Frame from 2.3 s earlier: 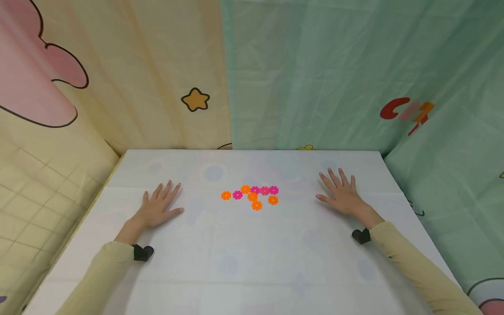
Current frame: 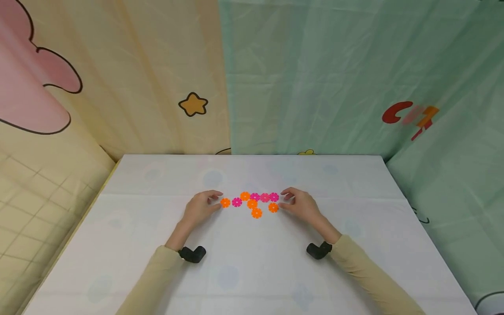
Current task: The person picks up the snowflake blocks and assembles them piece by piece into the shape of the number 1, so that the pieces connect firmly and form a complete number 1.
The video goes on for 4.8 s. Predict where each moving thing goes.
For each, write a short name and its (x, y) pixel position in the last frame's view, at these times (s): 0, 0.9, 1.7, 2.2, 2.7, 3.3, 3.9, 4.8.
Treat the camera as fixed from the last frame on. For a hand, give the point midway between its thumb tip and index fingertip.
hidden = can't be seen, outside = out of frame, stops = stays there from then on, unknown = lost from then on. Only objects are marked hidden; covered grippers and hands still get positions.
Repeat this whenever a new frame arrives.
orange snowflake block: (225, 203) (225, 203) (225, 202) (227, 201) (236, 194) (246, 188) (252, 187) (254, 190)
orange snowflake block: (273, 207) (273, 208) (273, 207) (274, 207) (268, 199) (262, 184) (259, 184) (260, 188)
left hand: (219, 201) (224, 204) (224, 202) (225, 199) (233, 196) (245, 189) (250, 188) (253, 191)
right hand: (279, 202) (274, 209) (273, 208) (274, 209) (268, 199) (263, 183) (261, 182) (261, 190)

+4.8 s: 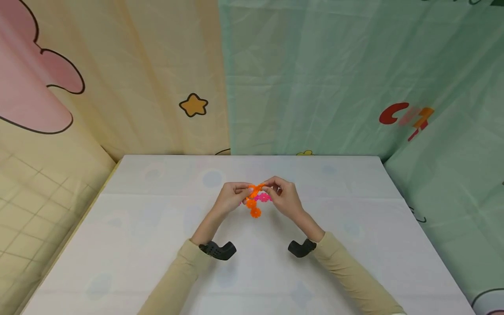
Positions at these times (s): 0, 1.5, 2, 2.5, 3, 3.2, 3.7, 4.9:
orange snowflake block: (253, 189) (246, 191) (233, 192) (228, 195) (231, 198) (233, 198) stops
orange snowflake block: (259, 187) (254, 187) (241, 189) stops
orange snowflake block: (255, 213) (255, 213) (255, 213) (255, 213) (255, 213) (255, 212) (255, 211) (261, 197)
left hand: (252, 190) (252, 192) (241, 193) (236, 195) stops
right hand: (260, 189) (255, 187) (259, 192) (258, 204) (256, 212) (255, 213) (254, 214) (258, 199)

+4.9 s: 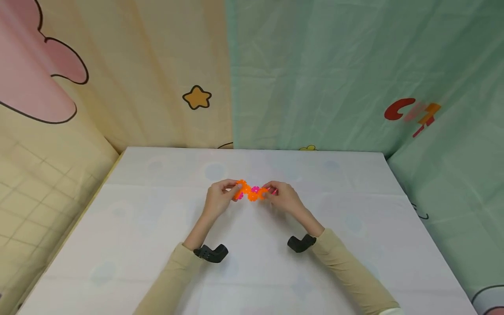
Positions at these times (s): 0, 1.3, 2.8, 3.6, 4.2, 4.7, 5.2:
orange snowflake block: (236, 196) (243, 187) hidden hidden (244, 188) (233, 186) (229, 186)
orange snowflake block: (243, 185) (251, 184) (254, 184) (255, 184) (249, 183) (238, 181) (233, 181)
orange snowflake block: (263, 192) (259, 178) (261, 179) (261, 180) (257, 180) (245, 179) (239, 178)
left hand: (239, 185) (252, 187) (253, 185) (253, 186) (254, 183) (243, 181) (238, 179)
right hand: (261, 193) (258, 175) (261, 178) (261, 179) (259, 175) (265, 175) (275, 181)

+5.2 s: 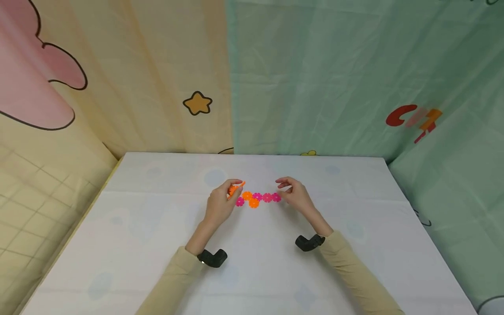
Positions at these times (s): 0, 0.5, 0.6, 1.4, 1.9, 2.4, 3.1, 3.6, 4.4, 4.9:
orange snowflake block: (241, 185) (241, 187) (240, 186) (243, 186) (246, 191) (248, 195) (255, 195) (258, 194) stops
pink snowflake block: (276, 198) (276, 198) (276, 198) (278, 197) (281, 193) (275, 188) (267, 186) stops
left hand: (240, 185) (237, 189) (236, 189) (241, 189) (243, 194) (247, 197) (254, 199) (257, 199) (258, 196) (259, 195)
right hand: (276, 188) (279, 193) (279, 193) (278, 197) (278, 192) (275, 186) (267, 183) stops

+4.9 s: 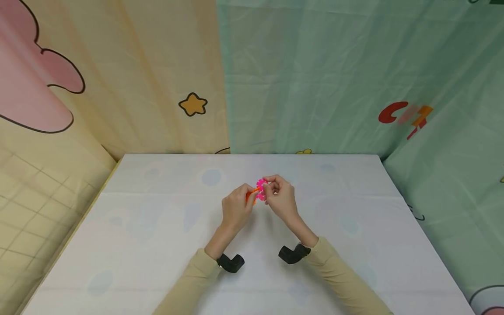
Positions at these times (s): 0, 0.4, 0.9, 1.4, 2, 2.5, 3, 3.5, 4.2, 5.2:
orange snowflake block: (255, 191) (254, 191) (251, 192) (234, 191) (226, 190) (229, 189) (235, 192) (239, 193) (240, 194) (246, 195)
pink snowflake block: (261, 185) (261, 185) (257, 186) (239, 184) (232, 183) (237, 183) (243, 184) (245, 186) (250, 188) (255, 188)
pink snowflake block: (262, 197) (262, 197) (262, 197) (262, 197) (262, 197) (262, 197) (264, 196) (265, 194) (265, 185) (262, 181)
left hand: (253, 192) (253, 193) (252, 191) (237, 189) (229, 187) (234, 186) (240, 187) (242, 191) (249, 192) (254, 192)
right hand: (261, 183) (261, 184) (258, 183) (257, 184) (261, 191) (262, 195) (261, 197) (262, 196) (263, 183) (261, 178)

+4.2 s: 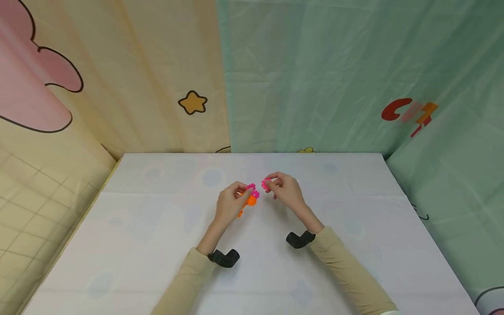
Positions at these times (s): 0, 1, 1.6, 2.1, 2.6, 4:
pink snowflake block: (266, 185) (263, 181) (263, 182) (262, 183) (261, 182) (253, 188)

